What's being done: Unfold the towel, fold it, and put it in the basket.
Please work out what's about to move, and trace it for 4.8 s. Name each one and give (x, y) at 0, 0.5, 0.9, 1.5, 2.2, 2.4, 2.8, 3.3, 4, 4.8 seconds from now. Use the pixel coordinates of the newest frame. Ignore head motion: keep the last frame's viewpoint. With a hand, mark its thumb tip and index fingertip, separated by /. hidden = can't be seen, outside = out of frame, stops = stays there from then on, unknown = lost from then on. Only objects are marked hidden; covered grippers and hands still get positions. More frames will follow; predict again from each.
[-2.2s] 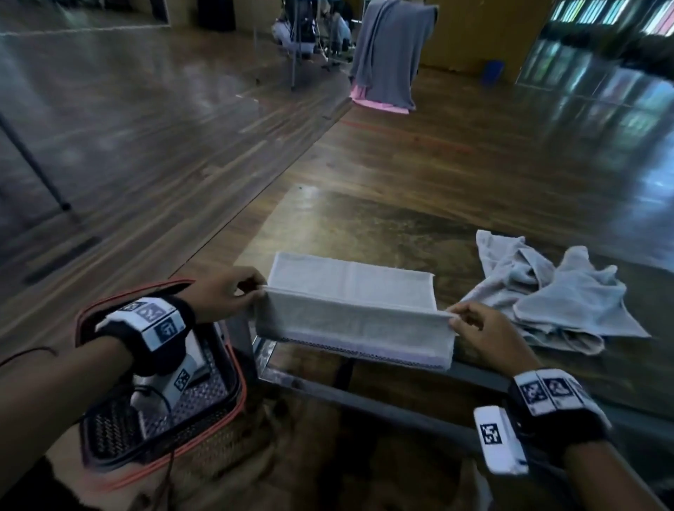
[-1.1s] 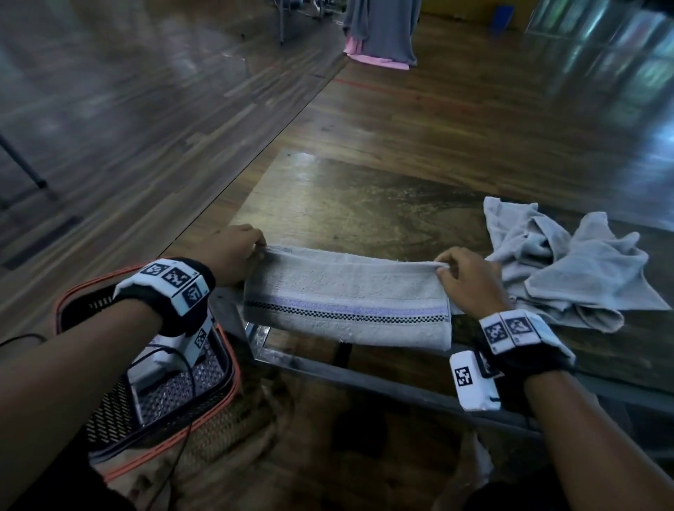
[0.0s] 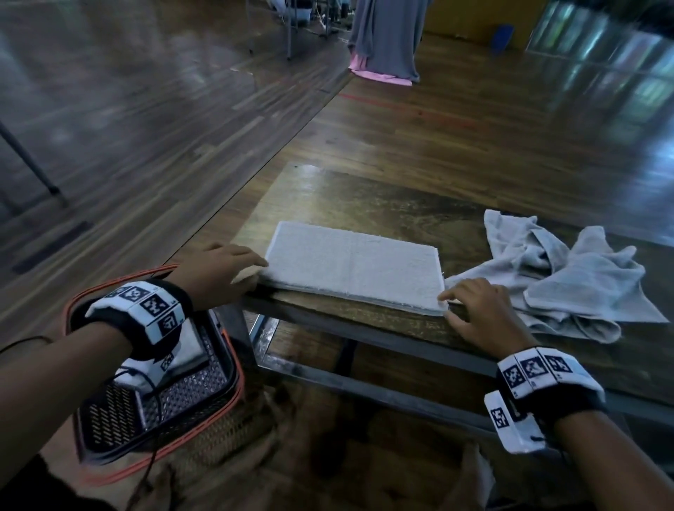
white towel with checkered stripe: (354, 267) (354, 266) (354, 289) (347, 288) (348, 289) (341, 283) (349, 289) (296, 250) (331, 278) (340, 274)
left hand: (257, 279)/(268, 264) (262, 269)/(267, 268) (275, 282)/(257, 292) (334, 279)/(337, 254) (260, 286)/(249, 281) (261, 295)/(243, 287) (264, 292)/(250, 291) (239, 220)/(234, 214) (330, 327)/(326, 320) (348, 331)/(353, 317)
right hand: (446, 313)/(441, 300) (444, 304)/(437, 300) (432, 320)/(435, 324) (358, 291)/(363, 266) (418, 311)/(425, 286) (364, 273)/(370, 254) (276, 241)/(285, 223) (307, 171)/(300, 163) (382, 277)/(383, 273) (392, 256)/(397, 253)

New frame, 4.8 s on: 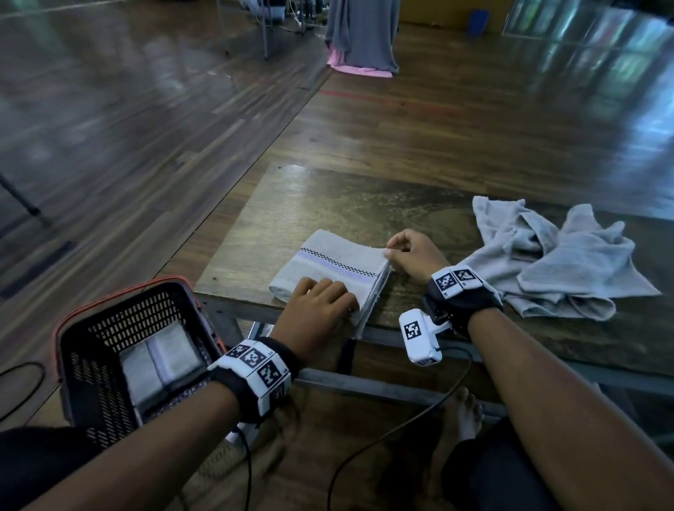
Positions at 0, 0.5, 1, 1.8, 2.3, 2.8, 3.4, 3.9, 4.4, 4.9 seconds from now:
white towel with checkered stripe: (332, 274) (332, 275) (341, 274) (362, 307) (360, 310) (362, 307) (362, 301) (358, 301) (365, 299) (354, 381)
left hand: (344, 331)/(348, 316) (343, 343)/(352, 324) (301, 274)/(314, 255) (348, 286)/(347, 279) (327, 265)/(331, 265) (328, 256)/(330, 257) (343, 272)/(341, 248) (303, 271)/(290, 284) (331, 275)/(312, 292) (309, 374)/(313, 375)
right hand: (384, 251)/(388, 248) (381, 260)/(386, 260) (335, 320)/(328, 301) (396, 285)/(389, 261) (395, 269)/(395, 270) (397, 264)/(392, 264) (370, 283)/(374, 257) (418, 278)/(424, 300) (385, 290)/(408, 302) (396, 379)/(396, 352)

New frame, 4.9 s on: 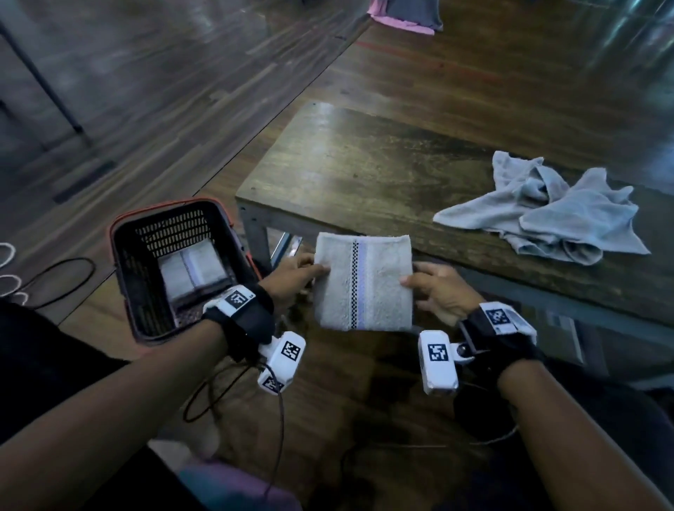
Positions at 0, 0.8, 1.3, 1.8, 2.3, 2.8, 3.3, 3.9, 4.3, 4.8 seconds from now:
white towel with checkered stripe: (363, 282) (208, 353) (187, 271) (188, 262) (187, 264) (191, 267) (183, 264) stops
left hand: (328, 268)/(331, 270) (158, 356)/(169, 353) (152, 278)/(161, 276) (162, 272)/(158, 268) (171, 260)/(158, 249) (179, 267)/(169, 259) (161, 231)/(149, 247) (382, 170)/(352, 177) (497, 203)/(458, 208) (541, 233)/(542, 215)
right hand: (399, 282)/(402, 267) (242, 327)/(242, 324) (210, 255)/(207, 259) (208, 248)/(208, 247) (196, 255)/(197, 238) (200, 265)/(205, 249) (204, 258)/(218, 253) (479, 241)/(478, 210) (598, 250)/(596, 246) (564, 239)/(569, 215)

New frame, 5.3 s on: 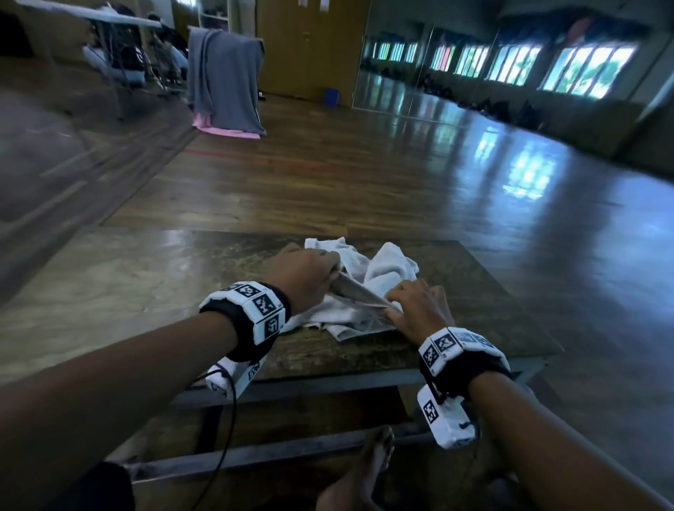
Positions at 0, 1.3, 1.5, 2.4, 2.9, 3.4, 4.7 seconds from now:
white towel with checkered stripe: (371, 282) outside (74, 103) outside (98, 353) (131, 377) (121, 399)

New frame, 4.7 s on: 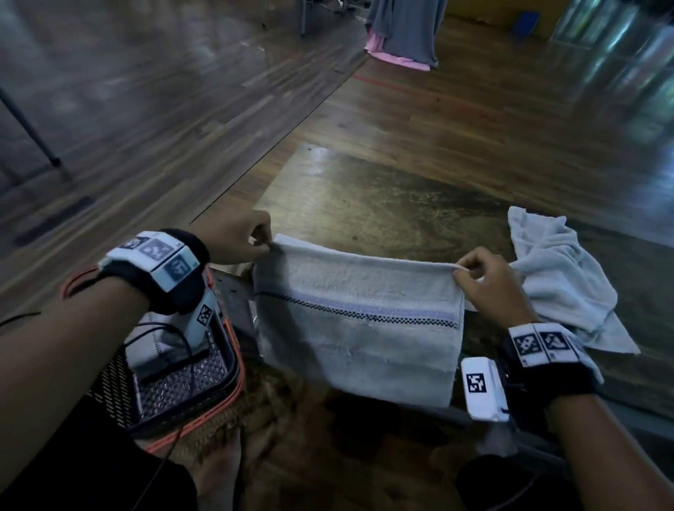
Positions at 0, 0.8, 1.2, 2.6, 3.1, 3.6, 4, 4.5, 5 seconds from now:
white towel with checkered stripe: (358, 321) (360, 316) (364, 319) (374, 492) outside (393, 406) (465, 174) (366, 295) (364, 281)
left hand: (266, 248)/(266, 242) (287, 260)/(284, 254) (299, 256)/(292, 250) (244, 416)/(237, 409) (237, 461)/(245, 438) (259, 272)/(266, 260) (258, 95)/(267, 59) (265, 267)/(267, 264) (286, 229)/(288, 222)
right hand: (456, 269)/(457, 271) (437, 281)/(437, 279) (445, 282)/(443, 281) (531, 462)/(529, 465) (549, 477)/(551, 488) (599, 334)/(595, 328) outside (467, 308)/(466, 303) (454, 266)/(448, 260)

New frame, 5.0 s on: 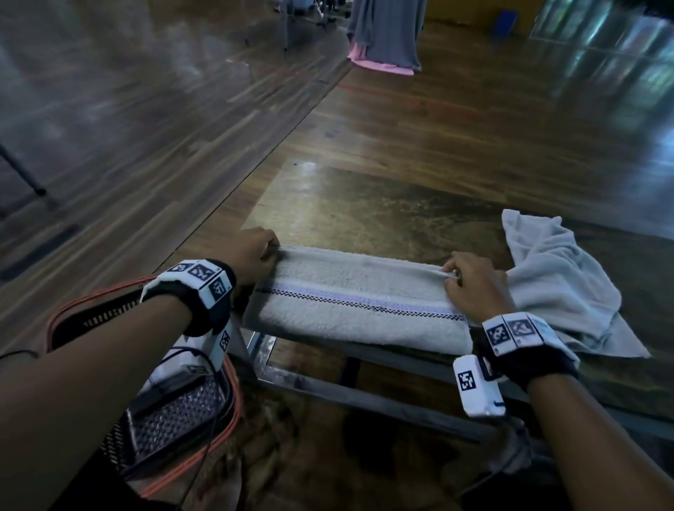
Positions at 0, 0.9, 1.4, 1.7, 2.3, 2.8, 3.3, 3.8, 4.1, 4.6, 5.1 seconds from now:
white towel with checkered stripe: (359, 299) (347, 260) (347, 260) (345, 260) (344, 271) (348, 291) (348, 291) (348, 292) (351, 292) (348, 295) (323, 299)
left hand: (275, 251)/(277, 244) (242, 284)/(255, 277) (250, 277)/(255, 274) (245, 263)/(250, 264) (270, 296)/(267, 289) (326, 275)/(333, 265) (332, 291)/(338, 258) (343, 280)/(350, 274) (342, 319)/(348, 268) (271, 337)/(258, 257) (235, 306)/(224, 311)
right hand: (451, 278)/(444, 272) (443, 303)/(426, 293) (442, 298)/(431, 295) (443, 288)/(435, 289) (419, 311)/(408, 303) (382, 272)/(373, 265) (359, 304)/(371, 266) (364, 281)/(359, 275) (361, 303)/(366, 270) (408, 334)/(438, 278) (293, 265)/(307, 248)

